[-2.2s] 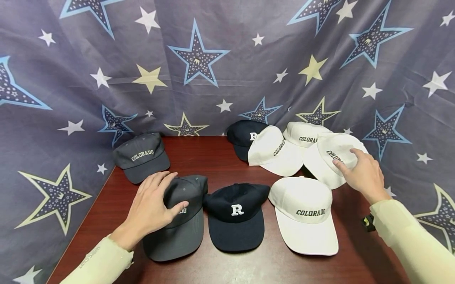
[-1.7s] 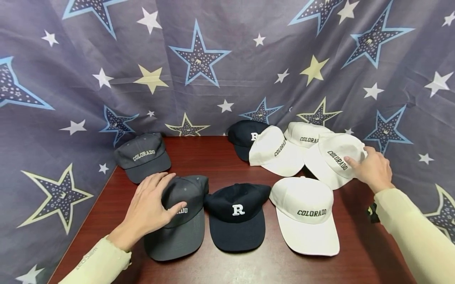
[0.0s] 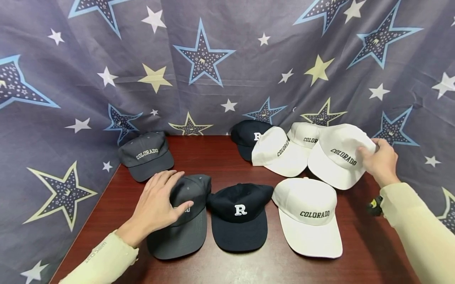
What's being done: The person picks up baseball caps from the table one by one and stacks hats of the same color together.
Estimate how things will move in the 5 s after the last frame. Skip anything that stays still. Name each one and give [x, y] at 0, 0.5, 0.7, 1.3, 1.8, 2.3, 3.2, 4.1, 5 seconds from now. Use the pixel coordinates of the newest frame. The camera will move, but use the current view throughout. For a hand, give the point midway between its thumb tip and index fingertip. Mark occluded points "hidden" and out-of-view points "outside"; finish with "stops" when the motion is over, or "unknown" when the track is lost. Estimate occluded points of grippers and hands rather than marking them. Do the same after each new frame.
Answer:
white Colorado cap: [341, 155] [345, 151] [346, 155] [339, 174] [334, 193] [335, 207] [315, 217] [310, 219] [311, 219]
right hand: [359, 144] [365, 136] [364, 138] [355, 152] [347, 167] [340, 175] [315, 186] [308, 187] [313, 176]

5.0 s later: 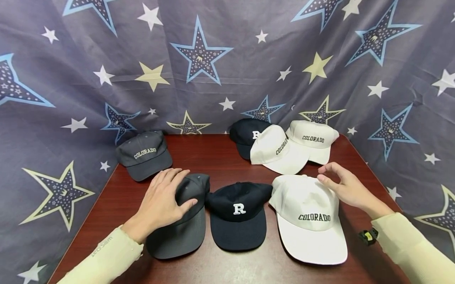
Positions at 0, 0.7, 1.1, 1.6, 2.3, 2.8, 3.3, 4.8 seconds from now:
gray Colorado cap: [144, 154] [144, 154] [144, 154] [151, 148] [154, 150] [156, 151] [159, 156] [162, 148]
left hand: [187, 185] [169, 160] [157, 148] [151, 142] [149, 141] [145, 137] [153, 143] [157, 129]
right hand: [311, 174] [318, 171] [320, 171] [321, 172] [325, 173] stops

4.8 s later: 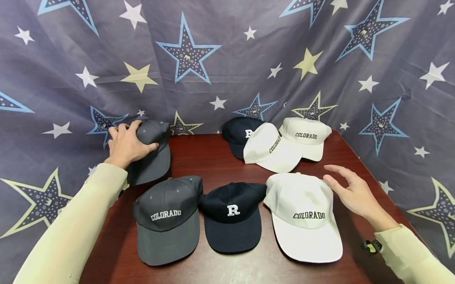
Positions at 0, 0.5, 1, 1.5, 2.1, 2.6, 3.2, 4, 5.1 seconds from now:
gray Colorado cap: [149, 152] [152, 153] [160, 170] [166, 193] [168, 213] [170, 215] [170, 217] [171, 218] [157, 215]
left hand: [145, 132] [152, 130] [162, 144] [168, 163] [170, 182] [171, 188] [173, 189] [172, 194] [182, 183]
right hand: [318, 171] [318, 171] [316, 171] [315, 171] [314, 170] [313, 172] [312, 172] [312, 170] [303, 162]

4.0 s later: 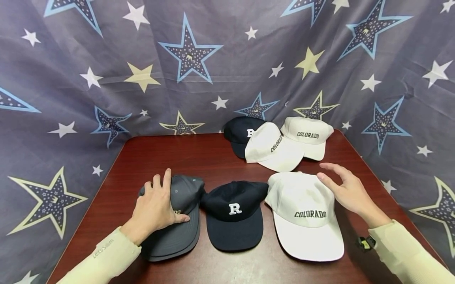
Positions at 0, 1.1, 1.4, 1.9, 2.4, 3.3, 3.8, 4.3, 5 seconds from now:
gray Colorado cap: [173, 215] [161, 212] stops
left hand: [174, 192] [184, 181] [198, 179] [206, 179] [212, 184] [233, 195] unknown
right hand: [313, 169] [304, 161] [296, 157] [283, 150] [270, 142] [259, 139] [257, 142] [259, 140] [263, 136]

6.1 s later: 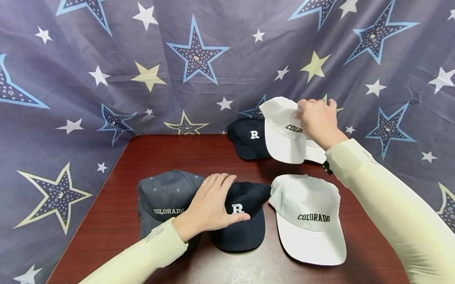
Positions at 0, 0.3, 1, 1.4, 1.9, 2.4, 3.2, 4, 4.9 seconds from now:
white Colorado cap: [287, 130] [300, 135] [321, 173] [323, 191] [325, 209] [313, 220] stops
right hand: [291, 114] [301, 117] [318, 150] [324, 166] [323, 179] [302, 193] [301, 190] [302, 191] [307, 151]

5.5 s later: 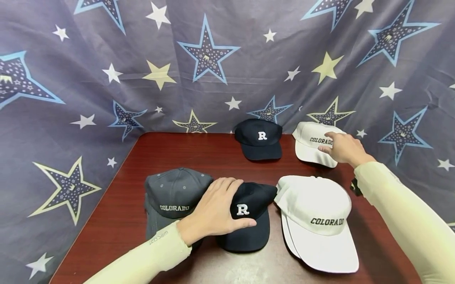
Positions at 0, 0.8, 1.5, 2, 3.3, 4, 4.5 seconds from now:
white Colorado cap: [317, 143] [316, 143] [315, 149] [317, 153] [336, 149] [339, 184] [334, 207]
right hand: [314, 140] [312, 135] [314, 140] [317, 142] [343, 130] [345, 162] [334, 184]

